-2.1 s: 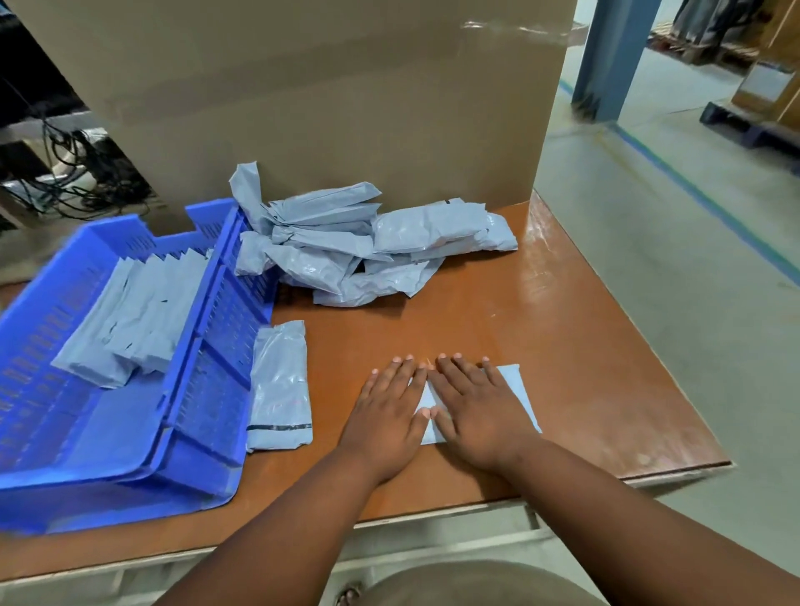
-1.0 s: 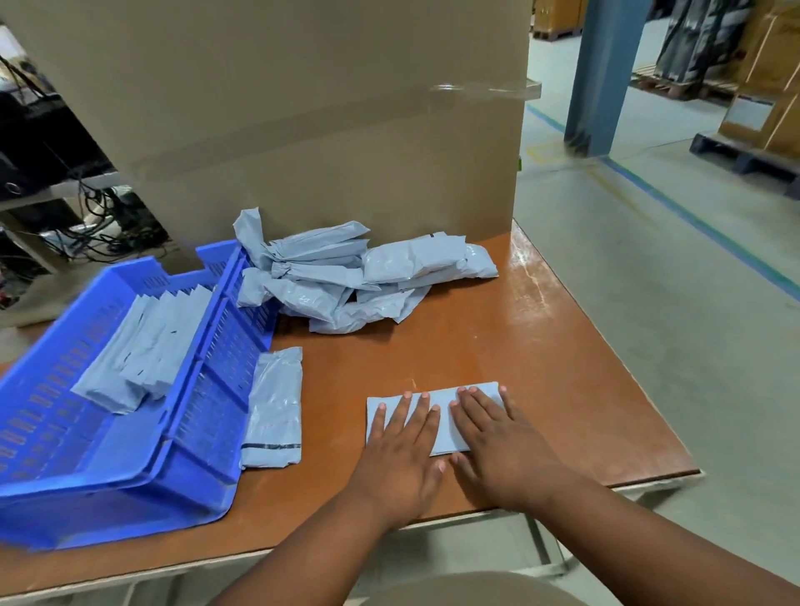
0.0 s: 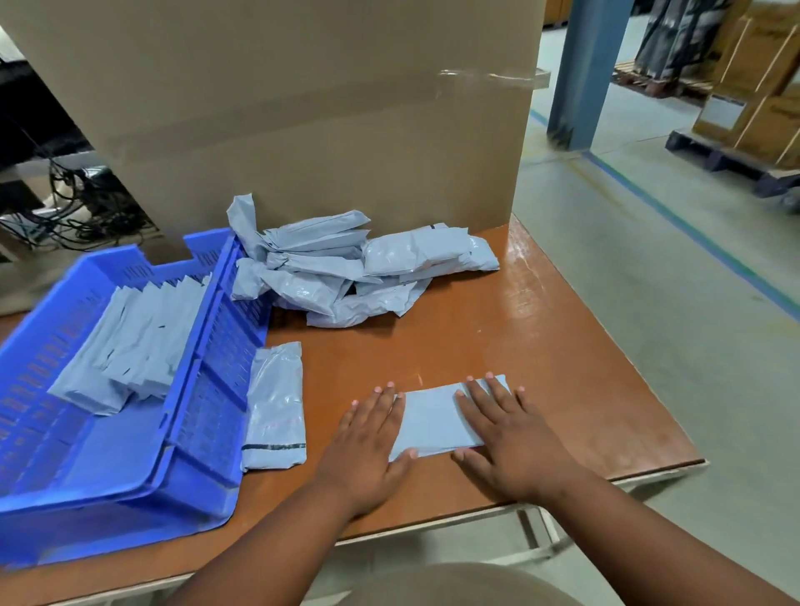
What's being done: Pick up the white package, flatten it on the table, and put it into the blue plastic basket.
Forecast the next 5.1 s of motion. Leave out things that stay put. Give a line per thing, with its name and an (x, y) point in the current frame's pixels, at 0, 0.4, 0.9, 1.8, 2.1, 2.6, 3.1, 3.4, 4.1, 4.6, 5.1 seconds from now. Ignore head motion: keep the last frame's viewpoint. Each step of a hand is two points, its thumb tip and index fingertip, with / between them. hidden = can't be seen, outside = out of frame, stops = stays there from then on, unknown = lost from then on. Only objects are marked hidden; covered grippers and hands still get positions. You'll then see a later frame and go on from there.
white plastic package: (444, 417) (442, 410) (438, 407) (137, 252) (181, 294) (209, 325) (195, 332) stops
white package with black stripe: (275, 406) (275, 406) (275, 406) (275, 406) (275, 406) (275, 406) (275, 406) (275, 406) (311, 383) (425, 414) (422, 409)
left hand: (410, 447)/(400, 395) (448, 437)/(440, 390) (425, 409)/(397, 398) (126, 262)/(105, 263) (168, 313)/(168, 305) (212, 310)/(215, 318) (189, 312)/(186, 307) (208, 292)/(209, 285) (321, 411)/(321, 380) (406, 397)/(422, 388) (400, 399)/(389, 368)
right hand: (460, 447)/(464, 392) (452, 430)/(451, 386) (470, 413)/(470, 366) (157, 310)/(163, 265) (157, 325)/(165, 299) (181, 330)/(181, 299) (196, 322)/(198, 296) (244, 329)/(230, 324) (390, 445)/(379, 411) (454, 401)/(452, 376) (453, 397)/(454, 363)

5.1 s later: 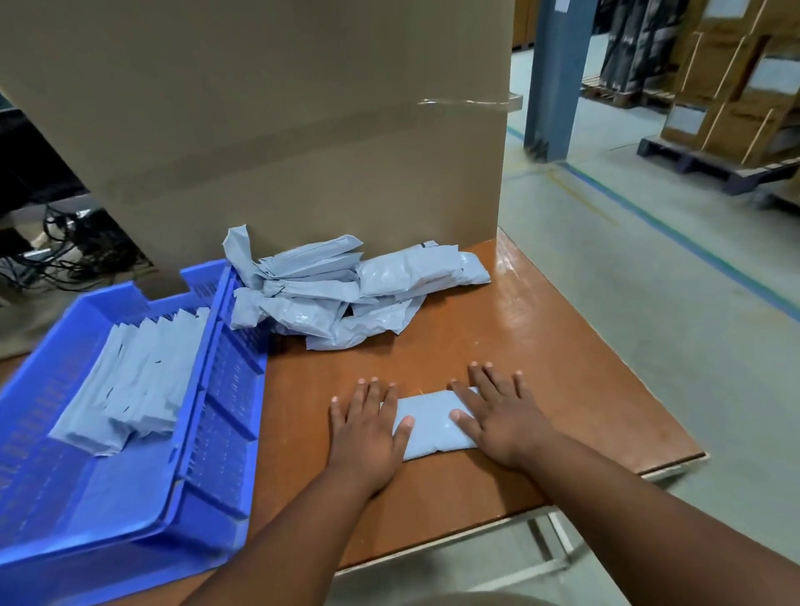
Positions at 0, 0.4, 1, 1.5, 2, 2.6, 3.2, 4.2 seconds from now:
white package with black stripe: (428, 424) (427, 422) (424, 423) (422, 420) (406, 426) (402, 427) (415, 425) (425, 421)
left hand: (405, 415)/(391, 385) (446, 393)/(434, 370) (453, 401)/(438, 377) (437, 394)/(421, 365) (411, 414)/(400, 387) (401, 425)/(388, 390) (389, 470)/(381, 424) (420, 449)/(410, 405)
right hand: (457, 409)/(455, 375) (466, 374)/(470, 355) (463, 392)/(464, 363) (447, 386)/(449, 352) (422, 403)/(419, 378) (419, 409)/(418, 381) (403, 461)/(391, 422) (430, 455)/(423, 409)

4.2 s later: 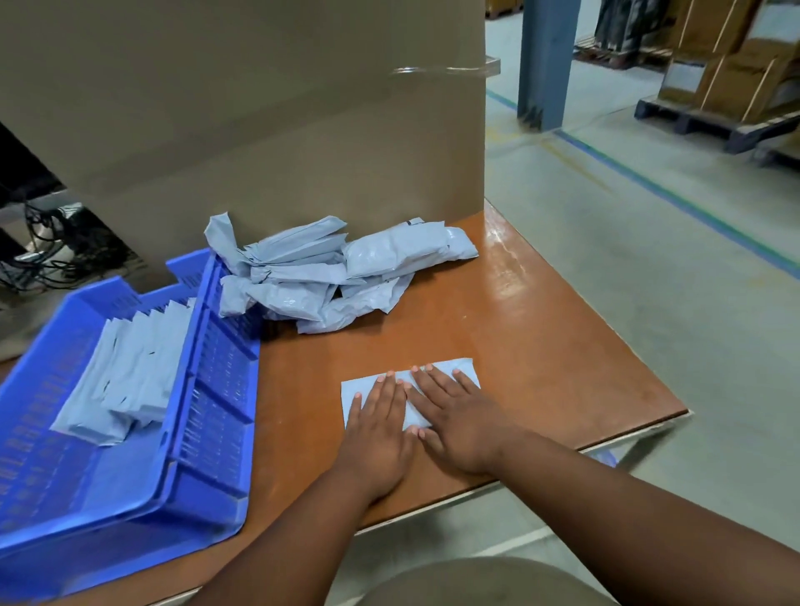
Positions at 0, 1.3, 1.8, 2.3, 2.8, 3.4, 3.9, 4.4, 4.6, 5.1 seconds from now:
white package with black stripe: (411, 395) (432, 377) (362, 345) (27, 411) (19, 452) (80, 467) (85, 463) stops
left hand: (410, 422)/(399, 381) (438, 385)/(435, 349) (371, 328)/(345, 324) (42, 371)/(22, 369) (20, 436)/outside (59, 488)/(60, 454) (39, 463)/(45, 451) (111, 378)/(81, 383) (171, 316)/(147, 315) (343, 333)/(345, 314)
right hand: (419, 427)/(411, 384) (460, 388)/(454, 376) (390, 356)/(377, 339) (64, 401)/(55, 382) (67, 465)/(81, 447) (89, 471)/(108, 448) (95, 474)/(110, 455) (119, 393)/(125, 378) (190, 341)/(196, 331) (367, 320)/(373, 316)

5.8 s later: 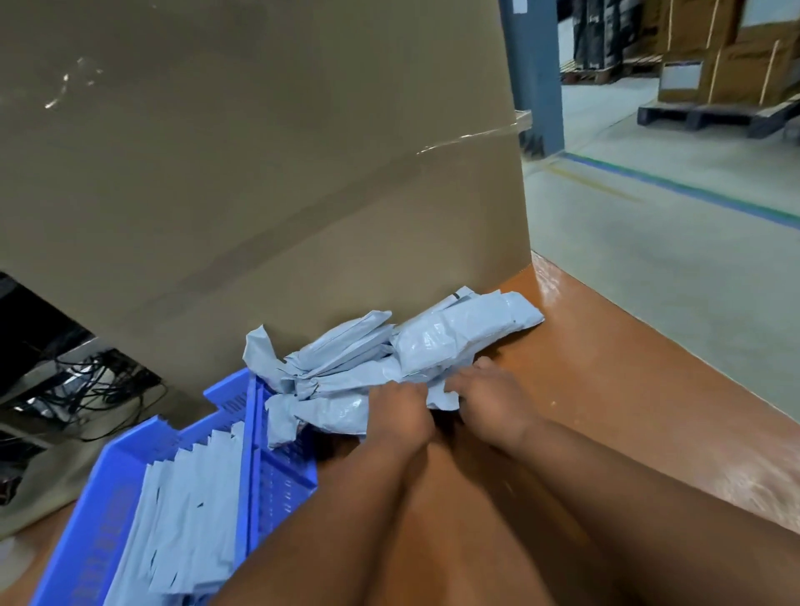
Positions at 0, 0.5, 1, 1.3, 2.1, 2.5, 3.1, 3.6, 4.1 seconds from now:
white plastic package: (431, 397) (478, 441) (530, 523) (512, 529) (547, 514) (526, 525) (509, 541) (534, 519) (539, 515)
left hand: (418, 409)/(422, 408) (455, 418)/(447, 441) (493, 489)/(477, 518) (481, 540)/(472, 511) (496, 546)/(467, 503) (515, 522)/(487, 479) (549, 514)/(517, 474) (533, 542)/(500, 492) (508, 603)/(478, 528)
right hand: (462, 400)/(449, 396) (516, 382)/(539, 404) (600, 478)/(623, 488) (554, 510)/(541, 494) (506, 536)/(488, 495) (534, 511)/(519, 482) (558, 510)/(542, 461) (555, 519)/(534, 461) (512, 594)/(485, 520)

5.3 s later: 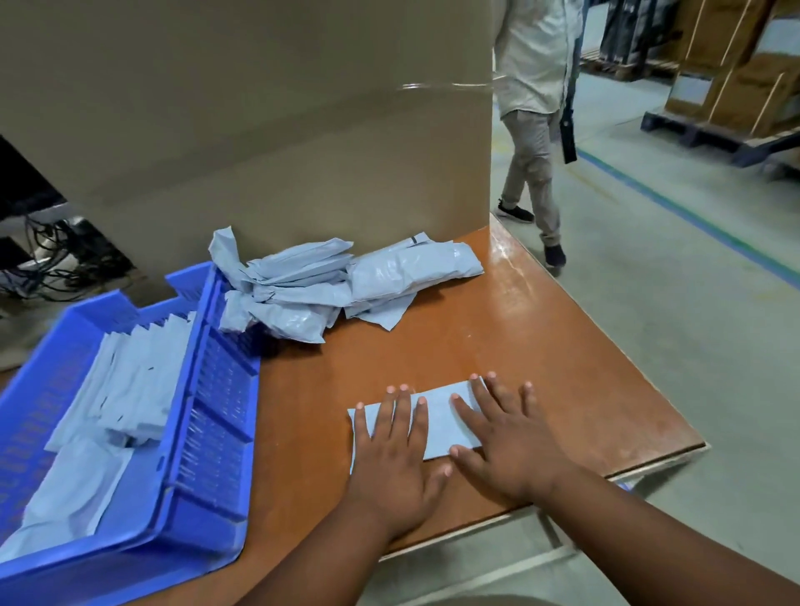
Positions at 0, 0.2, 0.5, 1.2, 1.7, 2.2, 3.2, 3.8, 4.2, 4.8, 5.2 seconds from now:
white plastic package: (425, 425) (427, 422) (417, 423) (420, 425) (421, 423) (291, 350) (73, 476) (78, 484) (59, 512) (82, 496) (71, 493)
left hand: (444, 465)/(420, 406) (420, 472)/(404, 409) (408, 471)/(384, 411) (410, 447)/(391, 399) (403, 435)/(382, 416) (275, 377)/(248, 367) (54, 537)/(29, 541) (42, 561)/(21, 561) (83, 497)/(91, 473) (59, 558)/(130, 475) (112, 427)/(125, 356)
right hand: (453, 444)/(457, 393) (419, 457)/(412, 399) (422, 453)/(429, 407) (435, 435)/(442, 393) (462, 416)/(461, 383) (308, 396)/(296, 366) (64, 512)/(90, 469) (63, 509)/(106, 478) (72, 513)/(109, 476) (77, 522)/(110, 481) (117, 441)/(116, 382)

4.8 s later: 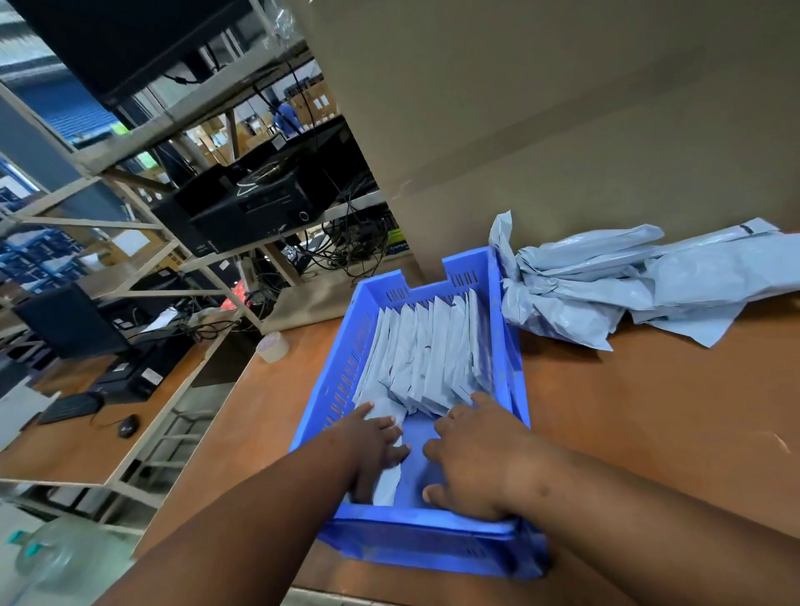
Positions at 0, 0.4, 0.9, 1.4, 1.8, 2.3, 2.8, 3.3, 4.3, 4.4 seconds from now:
white plastic package: (722, 271) (722, 271) (722, 271) (730, 276) (709, 282) (737, 393) (762, 501) (764, 497) (794, 497) (796, 499)
left hand: (369, 500)/(411, 441) (441, 401)/(445, 333) (672, 377)/(656, 325) (750, 324)/(738, 272) (730, 302)/(708, 264) (768, 404)/(764, 364) (765, 544)/(750, 463) (791, 548)/(735, 458) (718, 477)/(670, 430) (720, 478)/(672, 431)
right hand: (425, 487)/(432, 450) (469, 420)/(453, 358) (728, 401)/(724, 333) outside/(799, 259) (784, 301)/(771, 249) outside outside outside (732, 472)/(717, 425) (732, 471)/(715, 423)

